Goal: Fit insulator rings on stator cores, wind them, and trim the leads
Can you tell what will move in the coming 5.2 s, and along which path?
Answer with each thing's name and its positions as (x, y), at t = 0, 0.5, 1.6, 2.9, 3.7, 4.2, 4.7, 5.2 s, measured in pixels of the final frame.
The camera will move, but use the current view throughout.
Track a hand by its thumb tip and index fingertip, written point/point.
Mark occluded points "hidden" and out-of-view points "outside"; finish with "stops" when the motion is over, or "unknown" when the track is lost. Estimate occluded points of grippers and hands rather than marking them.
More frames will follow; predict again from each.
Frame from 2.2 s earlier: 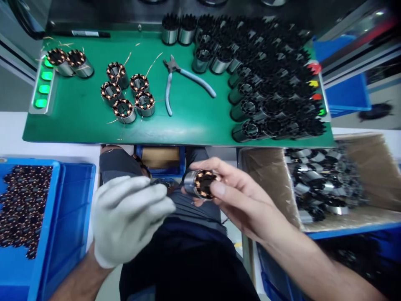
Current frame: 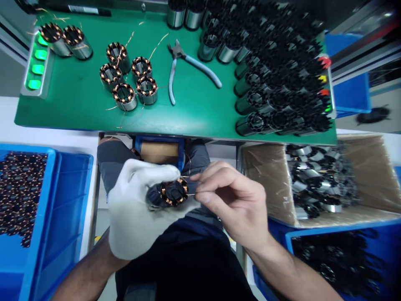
copper-wound stator: (172, 192) (176, 204) (184, 209) (194, 216) (148, 170) (162, 105) stops
copper-wound stator: (78, 43) (78, 43) (78, 43) (78, 43) (78, 43) (78, 43) (70, 52) (93, 152)
left hand: (195, 195)/(175, 175) (179, 191)/(180, 184) (190, 212)/(198, 192) (197, 207)/(199, 210) (154, 175)/(156, 168) (77, 69)/(60, 41) (78, 56)/(68, 42) (107, 155)/(87, 139)
right hand: (190, 191)/(193, 195) (178, 191)/(178, 188) (232, 211)/(214, 197) (212, 218)/(216, 221) (215, 194)/(225, 196) unknown

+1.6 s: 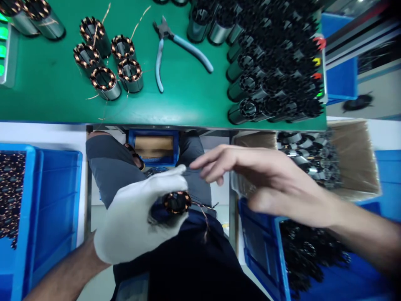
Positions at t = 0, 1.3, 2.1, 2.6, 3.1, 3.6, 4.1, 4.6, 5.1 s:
copper-wound stator: (174, 203) (183, 210) (134, 166) (148, 94) stops
copper-wound stator: (45, 18) (45, 18) (45, 18) (45, 18) (38, 34) (60, 147) (160, 175) (188, 160) (178, 182)
left hand: (181, 206)/(188, 185) (186, 201)/(189, 203) (141, 171)/(141, 163) (44, 53)/(17, 16) (47, 38)/(31, 20) (78, 150)/(40, 131) (139, 189)/(137, 180) (146, 175)/(147, 174) (148, 170)/(147, 173)
right hand: (219, 203)/(203, 190) (200, 211)/(206, 213) (205, 186)/(216, 187) unknown

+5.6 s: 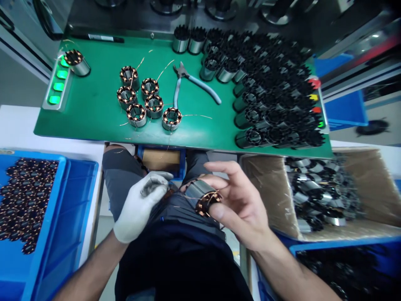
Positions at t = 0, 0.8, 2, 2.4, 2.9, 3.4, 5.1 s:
copper-wound stator: (204, 198) (169, 205) (182, 195) (180, 218) (187, 214) (182, 214) (109, 101)
copper-wound stator: (77, 63) (77, 63) (77, 63) (77, 63) (77, 63) (77, 63) (111, 145)
left hand: (166, 185)/(163, 189) (189, 201)/(175, 186) (178, 195)/(178, 191) (186, 220)/(194, 212) (190, 215)/(193, 203) (188, 214)/(191, 205) (121, 140)/(95, 110)
right hand: (201, 206)/(204, 167) (205, 183)/(203, 184) (193, 205)/(197, 211) (202, 236)/(203, 229) (200, 221)/(227, 232) (201, 220)/(226, 228) (178, 214)/(172, 190)

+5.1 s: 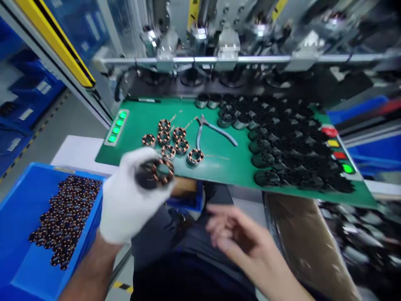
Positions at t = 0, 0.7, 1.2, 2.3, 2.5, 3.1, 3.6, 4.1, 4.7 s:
copper-wound stator: (157, 174) (232, 224) (232, 221) (226, 236) (216, 240) (211, 246) (200, 237) (197, 234) (196, 228)
left hand: (163, 171)/(153, 152) (183, 220)/(190, 221) (181, 225)/(192, 230) (195, 213)/(194, 217) (214, 236)/(209, 228) (213, 258)/(221, 224) (214, 243)/(205, 218) (215, 236)/(204, 216) (207, 223)/(208, 228)
right hand: (206, 241)/(199, 217) (234, 223)/(220, 205) (237, 220)/(220, 201) (228, 240)/(222, 206) (218, 243)/(211, 208) (211, 243)/(201, 206) (233, 225)/(233, 220) (217, 226)/(219, 226) (210, 236)/(214, 238)

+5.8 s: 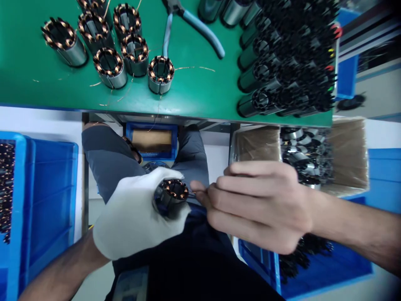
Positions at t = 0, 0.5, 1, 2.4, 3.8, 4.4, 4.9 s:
copper-wound stator: (171, 196) (175, 197) (179, 203) (103, 197) (130, 178) (128, 168) outside
blue-handled cutting pliers: (180, 18) (180, 18) (180, 18) hidden (159, 178) (154, 173) (166, 156)
left hand: (175, 195)/(181, 179) (177, 198)/(184, 187) (176, 197)/(191, 197) (123, 189)/(105, 207) (136, 173)/(136, 176) (140, 161)/(137, 168) outside
right hand: (191, 202)/(218, 213) (196, 204)/(224, 214) (191, 206)/(205, 211) unknown

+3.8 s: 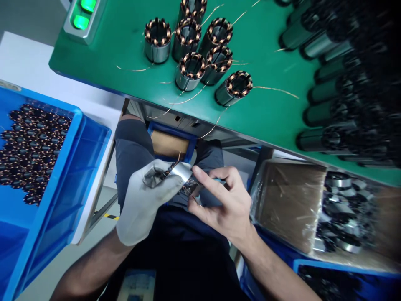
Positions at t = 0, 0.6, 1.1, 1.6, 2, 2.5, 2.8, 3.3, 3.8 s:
copper-wound stator: (157, 40) (157, 40) (157, 40) (157, 40) (157, 40) (157, 107) (177, 190) (171, 196) (165, 162)
copper-wound stator: (175, 175) (170, 164) outside outside hidden hidden hidden hidden hidden
blue-handled cutting pliers: (204, 184) (194, 177) (201, 162) (206, 153) (190, 160) (215, 182) (211, 199) (207, 203) (200, 183)
left hand: (188, 172)/(179, 175) (186, 161)/(177, 167) outside (8, 199)/outside (125, 69)/(122, 37) (169, 120)/(164, 114) (190, 185)/(181, 190) (186, 190)/(174, 200) (177, 164)/(173, 164)

